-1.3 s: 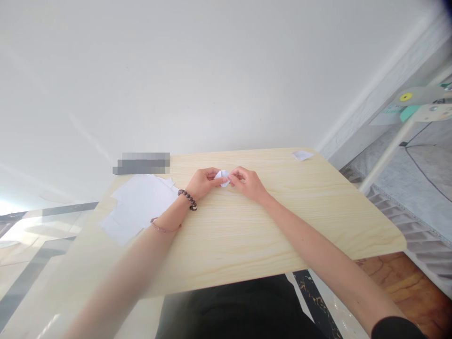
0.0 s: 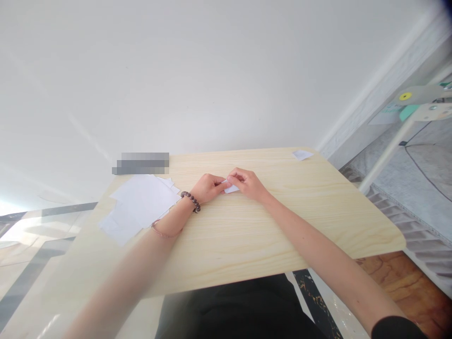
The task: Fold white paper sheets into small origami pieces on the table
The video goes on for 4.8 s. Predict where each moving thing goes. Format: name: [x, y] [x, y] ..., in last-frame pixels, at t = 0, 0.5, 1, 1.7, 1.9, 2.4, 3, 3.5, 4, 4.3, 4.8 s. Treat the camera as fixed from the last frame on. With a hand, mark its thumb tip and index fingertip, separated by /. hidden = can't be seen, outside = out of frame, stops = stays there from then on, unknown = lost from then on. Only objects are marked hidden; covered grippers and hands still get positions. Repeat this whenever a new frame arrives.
small white origami paper boat: [230, 186] [226, 175] [226, 182] [224, 175] [224, 175] [223, 176] [226, 173] [227, 182] [228, 179] [228, 170] [226, 175]
left hand: [231, 184]/[225, 195] [228, 177]/[228, 182] [229, 184]/[229, 182] [224, 173]/[224, 172] [223, 173]/[224, 173] [222, 172]/[223, 173] [221, 171]/[223, 171] [227, 176]/[227, 177] [225, 172]/[225, 173] [217, 166]/[219, 167] [222, 179]/[227, 173]
right hand: [230, 179]/[230, 183] [229, 178]/[229, 173] [231, 176]/[231, 181] [227, 184]/[231, 186] [227, 184]/[230, 189] [227, 186]/[230, 191] [228, 184]/[232, 187] [232, 176]/[230, 179] [236, 173]/[234, 175] [241, 165]/[237, 167] [239, 168]/[235, 170]

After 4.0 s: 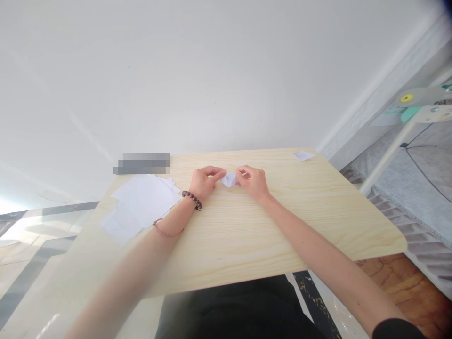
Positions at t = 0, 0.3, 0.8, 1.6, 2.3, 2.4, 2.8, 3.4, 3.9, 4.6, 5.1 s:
left hand: [226, 173]/[226, 173] [219, 166]/[220, 167] [223, 180]/[228, 173] [223, 181]/[224, 180] [224, 178]/[223, 175] [224, 177]/[223, 174] [222, 173]/[223, 169] [224, 180]/[229, 177] stops
right hand: [237, 173]/[235, 176] [243, 166]/[238, 168] [240, 169]/[236, 170] [235, 184]/[229, 178] [233, 177]/[234, 179] stops

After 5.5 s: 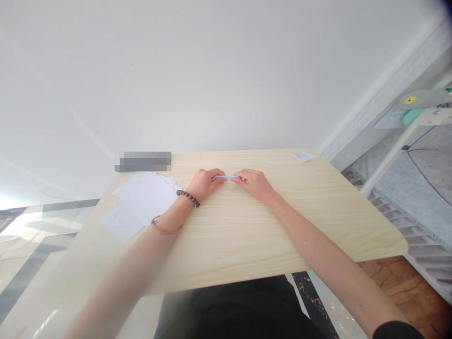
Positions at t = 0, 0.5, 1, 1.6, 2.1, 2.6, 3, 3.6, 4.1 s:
right hand: [234, 180]/[233, 180] [238, 176]/[235, 181] [241, 175]/[234, 170] [237, 180]/[236, 181] [239, 180]/[238, 180] [239, 178]/[237, 179] [239, 179]/[235, 179] [239, 176]/[238, 179] [241, 175]/[240, 178]

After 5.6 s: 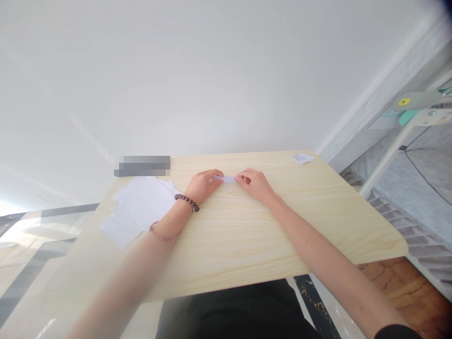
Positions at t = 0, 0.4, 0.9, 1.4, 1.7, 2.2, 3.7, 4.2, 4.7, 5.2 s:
left hand: [220, 181]/[223, 178] [223, 183]/[225, 181] [226, 184]/[225, 183] [228, 188]/[229, 185] [230, 191]/[229, 185] [229, 188]/[229, 184] [219, 177]/[224, 176] [219, 178]/[221, 179] [221, 182]/[221, 176] [222, 182]/[221, 178]
right hand: [238, 178]/[237, 181] [239, 183]/[234, 182] [235, 184]/[234, 183] [233, 189]/[230, 186] [233, 190]/[230, 186] [232, 189]/[231, 184] [241, 177]/[235, 176] [239, 177]/[235, 178] [240, 175]/[236, 171] [240, 174]/[237, 177]

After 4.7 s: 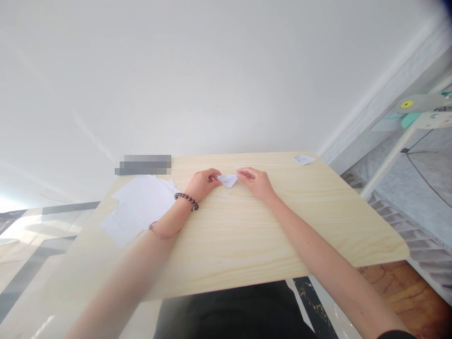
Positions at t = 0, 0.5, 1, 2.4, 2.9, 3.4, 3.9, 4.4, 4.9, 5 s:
small white origami paper boat: [228, 180] [230, 180] [231, 181] [232, 181] [231, 179] [232, 177] [276, 169] [308, 169] stops
right hand: [240, 176]/[237, 172] [241, 175]/[237, 177] [241, 174]/[239, 178] [241, 177]/[239, 182] [242, 178]/[238, 175] [243, 174]/[240, 173] [287, 168]/[285, 170] [320, 167]/[318, 167] [254, 172]/[250, 167] [243, 178]/[238, 174]

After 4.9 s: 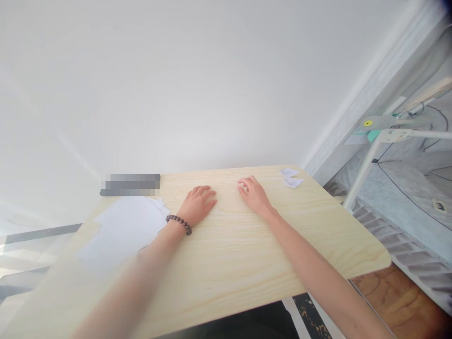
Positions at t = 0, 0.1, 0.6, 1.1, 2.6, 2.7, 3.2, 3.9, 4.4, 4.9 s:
white paper sheet: [133, 220] [133, 220] [140, 221] [143, 219] [213, 201] [213, 201] [218, 201] [221, 209] [217, 200] [219, 202]
left hand: [215, 200]/[218, 194] [210, 204]/[214, 200] [160, 222]/[169, 209] [167, 204]/[167, 202] [210, 195]/[212, 192] [209, 195]/[212, 191] [199, 184]/[211, 192] [211, 194]/[219, 197] [211, 197]/[212, 190] [209, 190]/[214, 196]
right hand: [243, 187]/[240, 183] [233, 194]/[229, 190] [229, 198]/[225, 195] [229, 199]/[225, 195] [228, 199]/[224, 196] [228, 200]/[224, 196] [234, 193]/[225, 190] [236, 191]/[230, 188] [238, 191]/[228, 187] [229, 196]/[227, 191]

